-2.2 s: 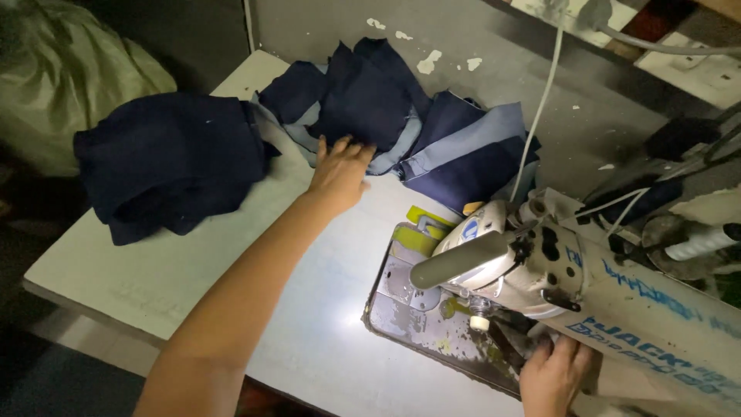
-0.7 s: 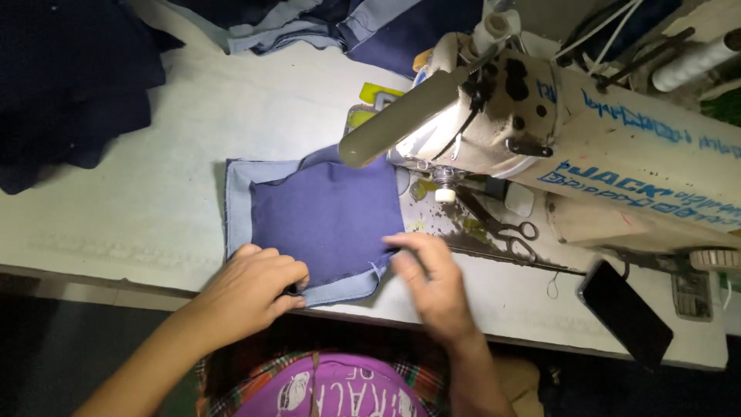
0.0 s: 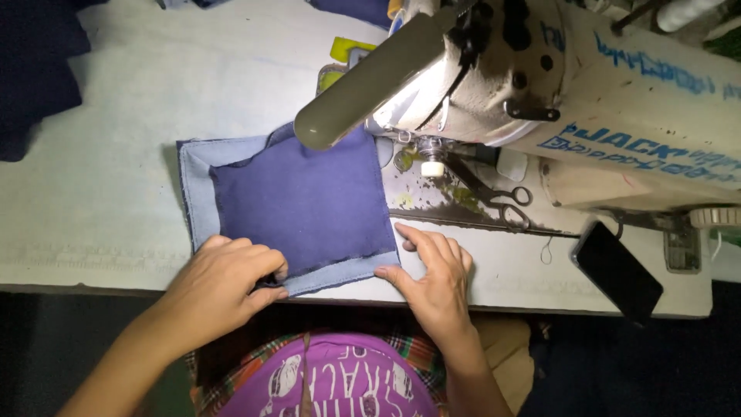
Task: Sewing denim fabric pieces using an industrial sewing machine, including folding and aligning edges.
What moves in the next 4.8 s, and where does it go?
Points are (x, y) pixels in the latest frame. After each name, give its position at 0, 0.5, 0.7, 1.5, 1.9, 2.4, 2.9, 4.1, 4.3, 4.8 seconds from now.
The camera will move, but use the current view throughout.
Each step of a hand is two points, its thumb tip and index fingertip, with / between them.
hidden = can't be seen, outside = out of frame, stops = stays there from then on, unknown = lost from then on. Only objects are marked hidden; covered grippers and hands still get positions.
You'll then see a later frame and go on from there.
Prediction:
navy denim piece with light blue edges: (295, 211) (291, 211) (292, 213) (284, 216) (288, 211) (287, 200) (287, 200) (271, 256) (261, 244) (296, 226)
metal scissors: (484, 193) (484, 193) (484, 193) (484, 193) (468, 208) (407, 308) (385, 303) (431, 250) (446, 222) (444, 221)
left hand: (284, 297)/(276, 287) (268, 302)/(260, 290) (267, 298)/(258, 290) (356, 305)/(375, 288) (350, 294)/(367, 288) (344, 256)/(346, 263) (346, 252)/(347, 262) (320, 183)/(316, 146) (296, 154)/(284, 132) (256, 325)/(247, 270)
right hand: (377, 271)/(396, 228) (390, 270)/(387, 237) (413, 260)/(403, 220) (505, 221)/(509, 187) (480, 244)/(484, 224) (406, 344)/(412, 345) (382, 349)/(396, 345) (426, 293)/(446, 291) (442, 275)/(459, 275) (334, 277)/(322, 267)

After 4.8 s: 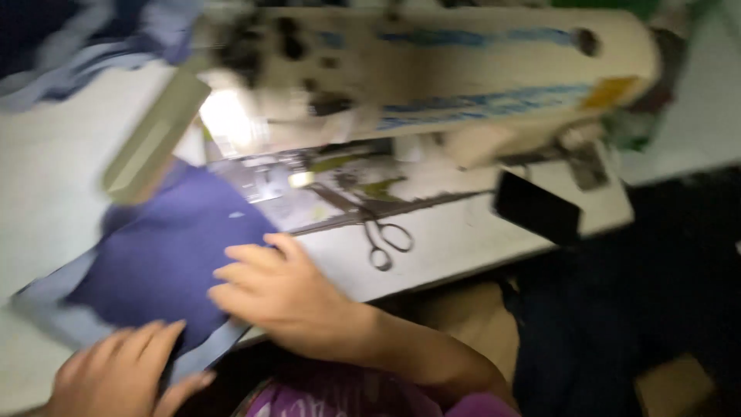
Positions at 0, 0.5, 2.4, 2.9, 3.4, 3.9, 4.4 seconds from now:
navy denim piece with light blue edges: (162, 266) (248, 337) (183, 284) (193, 282) (193, 282) (193, 282) (226, 309)
black smartphone: (536, 208) (536, 208) (536, 208) (525, 204) (511, 201) (522, 191) (525, 188)
left hand: (204, 374)/(180, 325) (118, 384)/(138, 374) (64, 392)/(93, 388) unknown
right hand: (236, 300)/(222, 296) (303, 316)/(304, 298) (440, 244)/(446, 198) (522, 237)/(541, 186) (517, 236)/(514, 175) (500, 228)/(504, 194) (281, 237)/(270, 210)

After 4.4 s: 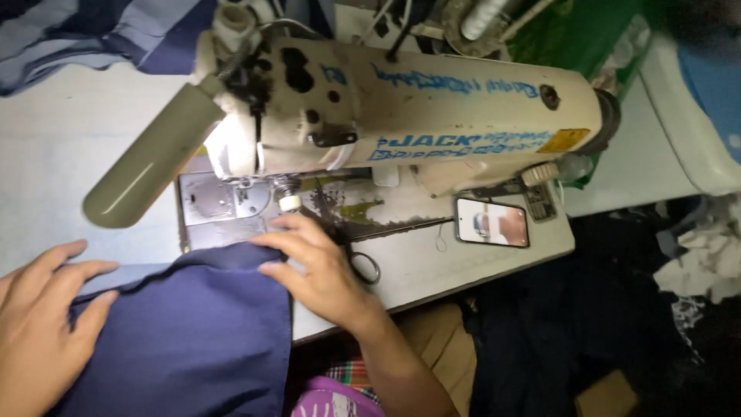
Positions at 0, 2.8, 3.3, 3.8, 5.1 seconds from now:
navy denim piece with light blue edges: (185, 342) hidden hidden (191, 324) (211, 352)

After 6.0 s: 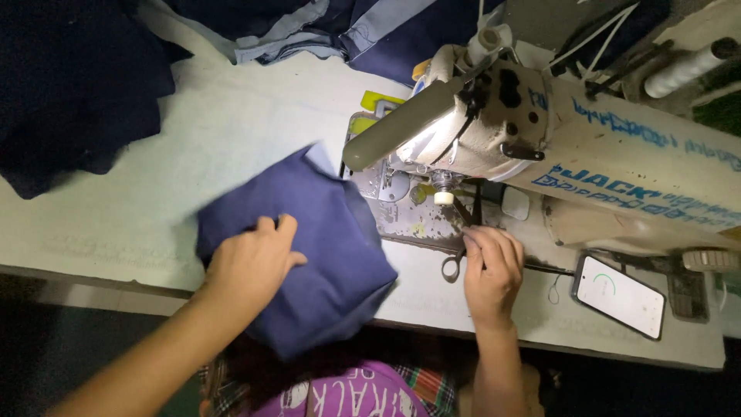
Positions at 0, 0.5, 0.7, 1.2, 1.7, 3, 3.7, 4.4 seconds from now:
navy denim piece with light blue edges: (301, 249) (314, 271) (310, 268) (333, 275) (350, 288) (366, 300) stops
left hand: (300, 263)/(282, 229) (310, 175)/(318, 167) (318, 168)/(321, 174) (317, 187)/(316, 172) (346, 220)/(355, 212) (373, 249)/(369, 242) (360, 244)/(358, 235) (348, 239)/(350, 236)
right hand: (468, 235)/(465, 234) (361, 227)/(379, 199) (371, 223)/(376, 221) (409, 233)/(414, 227) (409, 241)/(400, 236) (381, 253)/(378, 239) (377, 246)/(375, 241) (384, 250)/(382, 247)

